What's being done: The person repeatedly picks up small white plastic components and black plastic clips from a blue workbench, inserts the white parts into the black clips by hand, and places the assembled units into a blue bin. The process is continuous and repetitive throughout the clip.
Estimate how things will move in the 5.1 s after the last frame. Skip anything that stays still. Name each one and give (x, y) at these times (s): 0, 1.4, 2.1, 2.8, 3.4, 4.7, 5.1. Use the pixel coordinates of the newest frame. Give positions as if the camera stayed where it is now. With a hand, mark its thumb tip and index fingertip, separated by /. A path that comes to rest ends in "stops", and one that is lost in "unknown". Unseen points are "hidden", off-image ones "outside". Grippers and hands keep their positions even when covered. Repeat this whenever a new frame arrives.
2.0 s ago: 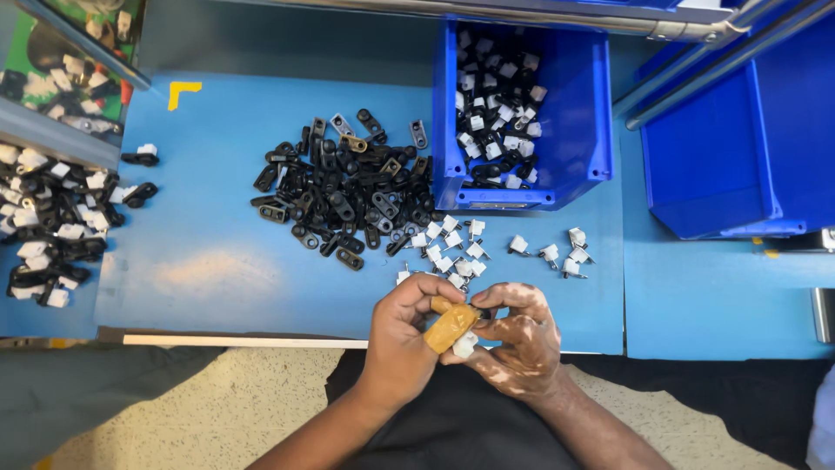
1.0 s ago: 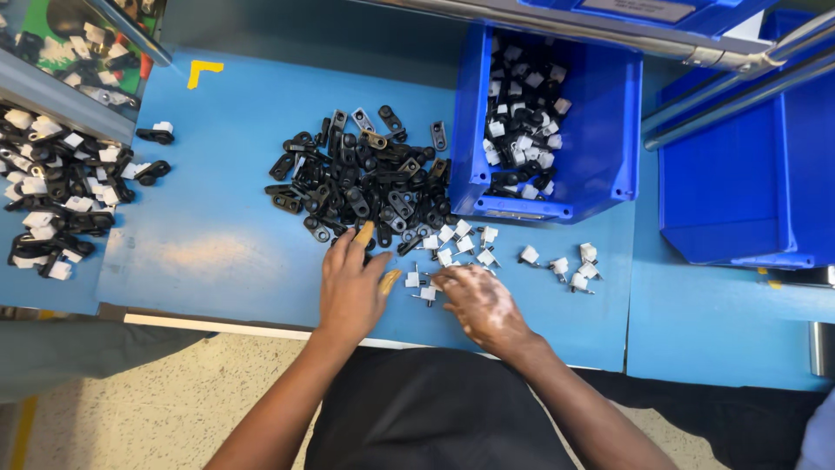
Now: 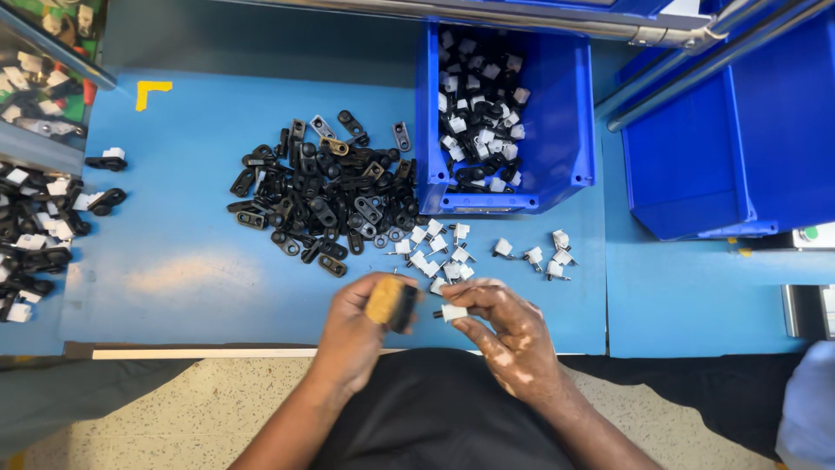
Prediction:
black plastic clip: (403, 308) (441, 323) (446, 329) (445, 330) (430, 348) hidden hidden
white plastic component with pin: (453, 312) (456, 336) (470, 336) (434, 357) (436, 374) hidden hidden
black plastic clip: (333, 265) (333, 265) (333, 265) (333, 265) (333, 265) (428, 308) (425, 315)
left hand: (398, 291)/(412, 288) (437, 337)/(427, 296) (435, 337)/(422, 292) (425, 334)/(413, 298) (395, 328)/(402, 305) (413, 311)/(428, 283) (419, 301)/(430, 299)
right hand: (452, 325)/(449, 304) (436, 355)/(458, 325) (435, 342)/(447, 325) (417, 363)/(446, 334) (434, 384)/(446, 349) (450, 309)/(454, 284) (451, 315)/(443, 304)

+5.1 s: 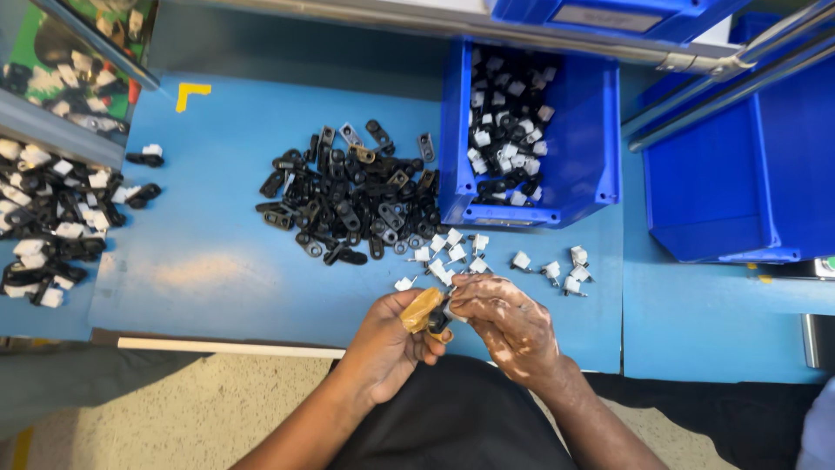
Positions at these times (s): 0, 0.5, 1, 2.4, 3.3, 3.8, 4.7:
black plastic clip: (437, 320) (457, 307) (465, 310) (454, 318) (536, 258) hidden hidden
white plastic component with pin: (454, 309) (472, 306) (477, 305) (472, 335) (544, 275) hidden hidden
white plastic component with pin: (403, 283) (403, 283) (403, 283) (403, 283) (403, 283) (404, 291) (457, 309)
left hand: (431, 305)/(442, 304) (444, 322)/(449, 287) (444, 322)/(450, 290) (432, 308)/(425, 287) (362, 266)/(367, 248) (375, 259)/(367, 248) (431, 317)/(445, 299)
right hand: (463, 320)/(456, 309) (466, 326)/(473, 294) (469, 323)/(489, 295) (451, 351)/(475, 317) (503, 268)/(553, 229) (410, 298)/(402, 282) (452, 312)/(451, 293)

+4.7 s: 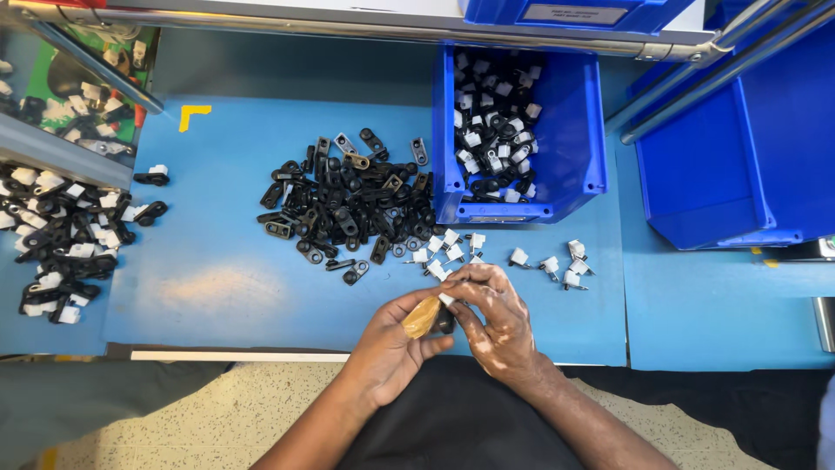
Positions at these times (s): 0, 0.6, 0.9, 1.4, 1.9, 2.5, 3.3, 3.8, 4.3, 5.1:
black plastic clip: (445, 319) (445, 318) (442, 319) (426, 330) (448, 306) (448, 327) (492, 324) (479, 337) (455, 315) (497, 326)
white plastic component with pin: (447, 298) (459, 297) (468, 297) (448, 325) (460, 312) (457, 334) (504, 331) (481, 354) (448, 338) (490, 343)
left hand: (430, 313)/(443, 295) (428, 315)/(443, 290) (424, 313)/(440, 294) (425, 315)/(440, 313) (430, 325)/(428, 281) (436, 334)/(430, 305) (473, 340)/(470, 320) (459, 318)/(459, 300) (443, 298)/(445, 279) (465, 312)/(469, 294)
right hand: (449, 307)/(447, 287) (462, 327)/(472, 287) (475, 307)/(472, 285) (458, 329)/(450, 319) (450, 333)/(464, 299) (440, 358)/(471, 315) (498, 344)/(511, 324) (466, 377)/(498, 336) (421, 354)/(464, 325) (471, 373)/(520, 314)

